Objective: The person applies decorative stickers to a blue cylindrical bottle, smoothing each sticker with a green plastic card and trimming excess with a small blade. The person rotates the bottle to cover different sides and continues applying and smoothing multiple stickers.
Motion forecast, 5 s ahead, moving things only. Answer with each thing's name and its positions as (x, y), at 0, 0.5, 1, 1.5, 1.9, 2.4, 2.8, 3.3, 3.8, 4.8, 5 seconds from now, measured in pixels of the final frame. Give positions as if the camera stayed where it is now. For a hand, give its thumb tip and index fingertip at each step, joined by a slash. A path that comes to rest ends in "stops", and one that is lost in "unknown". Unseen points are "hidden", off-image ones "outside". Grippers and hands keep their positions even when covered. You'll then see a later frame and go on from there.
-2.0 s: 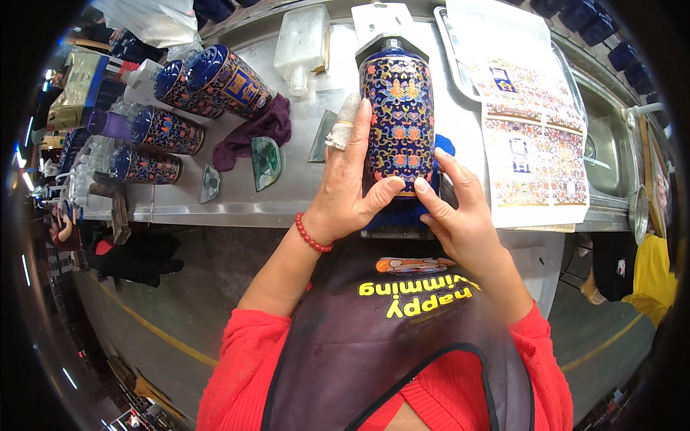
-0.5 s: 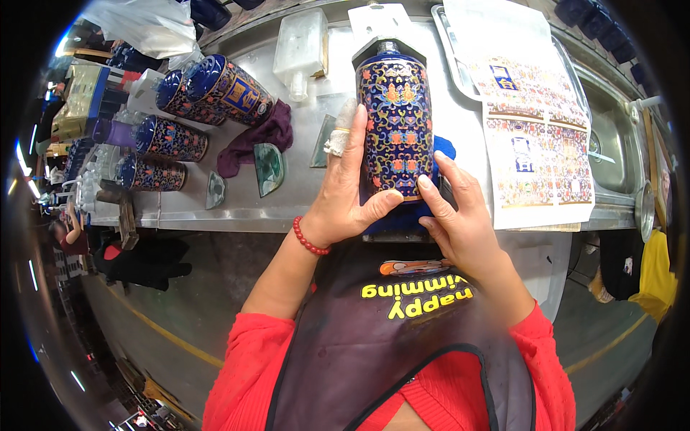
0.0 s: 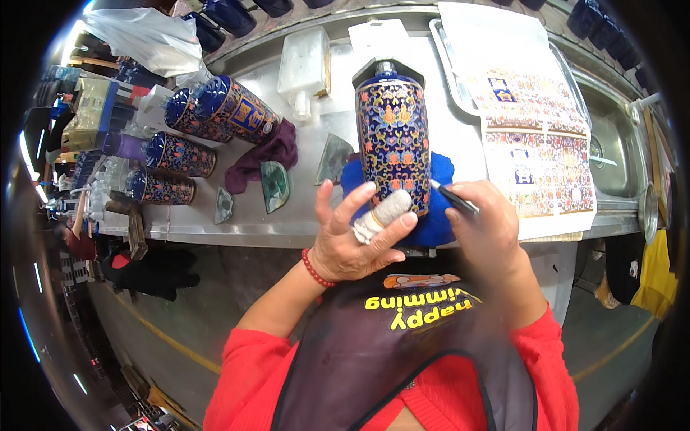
small black scraper blade: (455, 198) (406, 174) (458, 166) (452, 164) (452, 164) (450, 164) (451, 165) (444, 165) hidden hidden hidden
left hand: (404, 259)/(407, 219) (399, 255)/(413, 236) (407, 227)/(399, 179) (405, 221)/(397, 176) (405, 219)/(395, 176) (407, 224)/(397, 177) (401, 223)/(391, 172) (403, 223)/(398, 175) (399, 234)/(390, 183) (396, 227)/(386, 176) (399, 236)/(390, 185)
right hand: (445, 213)/(450, 187) (418, 187)/(410, 172) (449, 175)/(455, 157) (444, 176)/(451, 157) (445, 176)/(452, 158) (444, 175)/(447, 153) (443, 177)/(449, 156) (443, 179)/(441, 151) (433, 199)/(409, 171) (437, 204)/(410, 177) (437, 210)/(410, 184)

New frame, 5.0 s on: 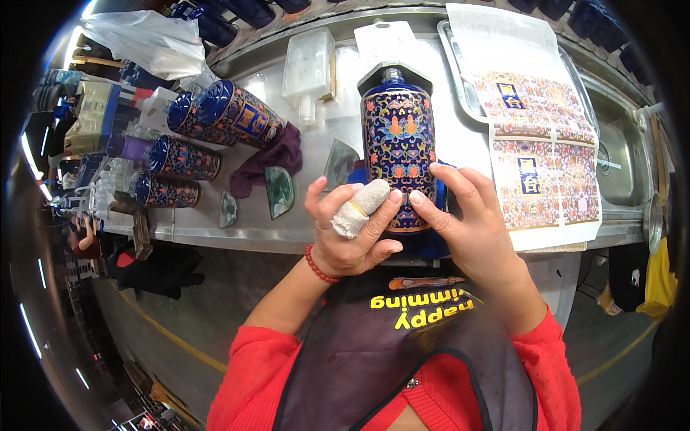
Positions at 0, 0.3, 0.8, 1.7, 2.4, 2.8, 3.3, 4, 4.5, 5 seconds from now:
left hand: (403, 247)/(395, 196) (404, 253)/(396, 202) (403, 250)/(395, 200) (402, 243)/(397, 195) (404, 244)/(411, 182) (399, 179)/(403, 122) (388, 185)/(386, 135) (397, 193)/(388, 136) (406, 191)/(391, 128) (403, 200)/(390, 139)
right hand: (443, 221)/(416, 195) (441, 227)/(414, 204) (440, 219)/(415, 195) (441, 218)/(415, 191) (446, 215)/(429, 181) (447, 213)/(429, 181) (449, 185)/(425, 142) (440, 173)/(410, 139) (440, 170)/(411, 135) (442, 174)/(413, 143)

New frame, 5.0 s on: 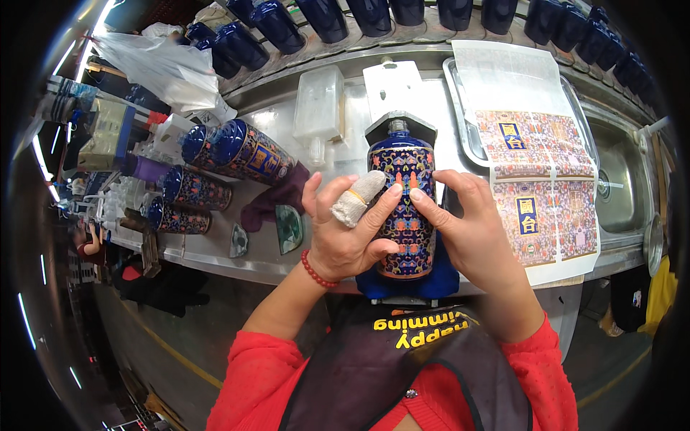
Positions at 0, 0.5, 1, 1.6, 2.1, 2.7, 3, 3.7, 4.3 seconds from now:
left hand: (404, 248)/(394, 188) (406, 254)/(395, 195) (410, 252)/(398, 189) (413, 250)/(396, 182) (413, 256)/(390, 174) (402, 241)/(392, 175) (405, 254)/(391, 184) (417, 300)/(421, 240) (404, 228)/(399, 169)
right hand: (442, 221)/(416, 194) (443, 221)/(416, 193) (442, 216)/(413, 191) (446, 209)/(416, 181) (448, 206)/(423, 169) (448, 210)/(419, 179) (443, 224)/(417, 195) (451, 245)/(433, 217) (434, 234)/(427, 220)

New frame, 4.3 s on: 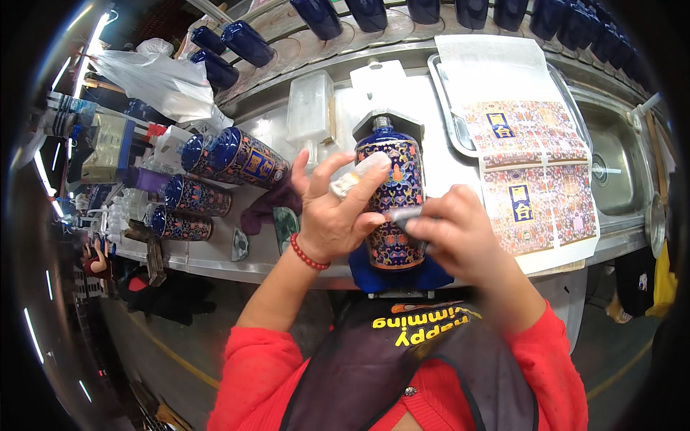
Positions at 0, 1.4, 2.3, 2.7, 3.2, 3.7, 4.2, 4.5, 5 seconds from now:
blue bottle with floral decal: (391, 195) (393, 195) (396, 211) (393, 226) stops
small black scraper blade: (408, 214) (461, 155) hidden hidden hidden hidden hidden hidden hidden
left hand: (391, 219)/(385, 164) (378, 154)/(376, 134) (345, 165)/(380, 139) (381, 205)/(379, 147) (396, 215)/(381, 154) (394, 211)/(380, 152) (397, 209)/(379, 152) (398, 212)/(380, 150) (385, 209)/(380, 144)
right hand: (423, 224)/(413, 210) (454, 155)/(450, 150) (448, 202)/(429, 158) (431, 193)/(425, 156) (424, 200)/(426, 162) stops

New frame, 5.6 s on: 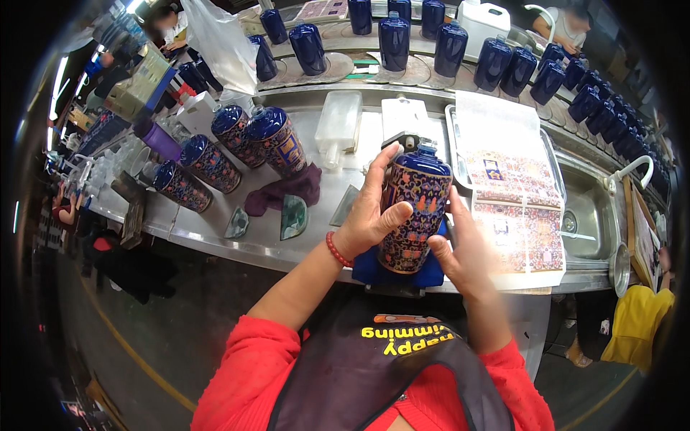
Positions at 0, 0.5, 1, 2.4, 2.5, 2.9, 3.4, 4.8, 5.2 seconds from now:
left hand: (405, 208)/(396, 149) (402, 184)/(392, 155) (392, 177)/(392, 161) (412, 200)/(400, 145) (406, 198)/(395, 147) (406, 198)/(396, 152) (402, 192)/(395, 148) (410, 189)/(416, 154) (406, 263)/(389, 183)
right hand: (423, 239)/(453, 185) (411, 225)/(440, 177) (414, 227)/(439, 182) (404, 271)/(440, 211) (411, 264)/(433, 216) (409, 258)/(435, 213) (412, 258)/(441, 207) (407, 262)/(438, 207) (423, 255)/(447, 204)

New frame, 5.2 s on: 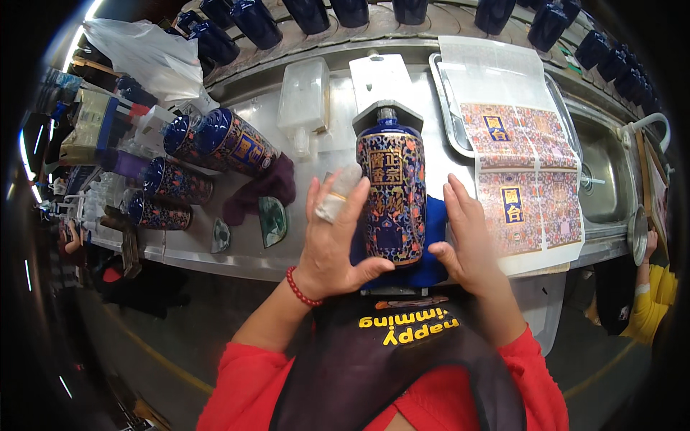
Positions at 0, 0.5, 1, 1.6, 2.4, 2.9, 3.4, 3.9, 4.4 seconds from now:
left hand: (399, 270)/(364, 178) (394, 269)/(360, 202) (403, 279)/(398, 238) (405, 254)/(379, 189) (403, 264)/(381, 193) (411, 298)/(403, 249) (402, 294)/(398, 250) (395, 288)/(378, 238) (388, 287)/(374, 239)
right hand: (421, 251)/(445, 185) (418, 251)/(437, 188) (425, 249)/(439, 197) (405, 216)/(393, 169) (420, 195)/(413, 148) (432, 234)/(433, 191) (422, 262)/(420, 220) (412, 245)/(403, 204) (416, 273)/(397, 243)

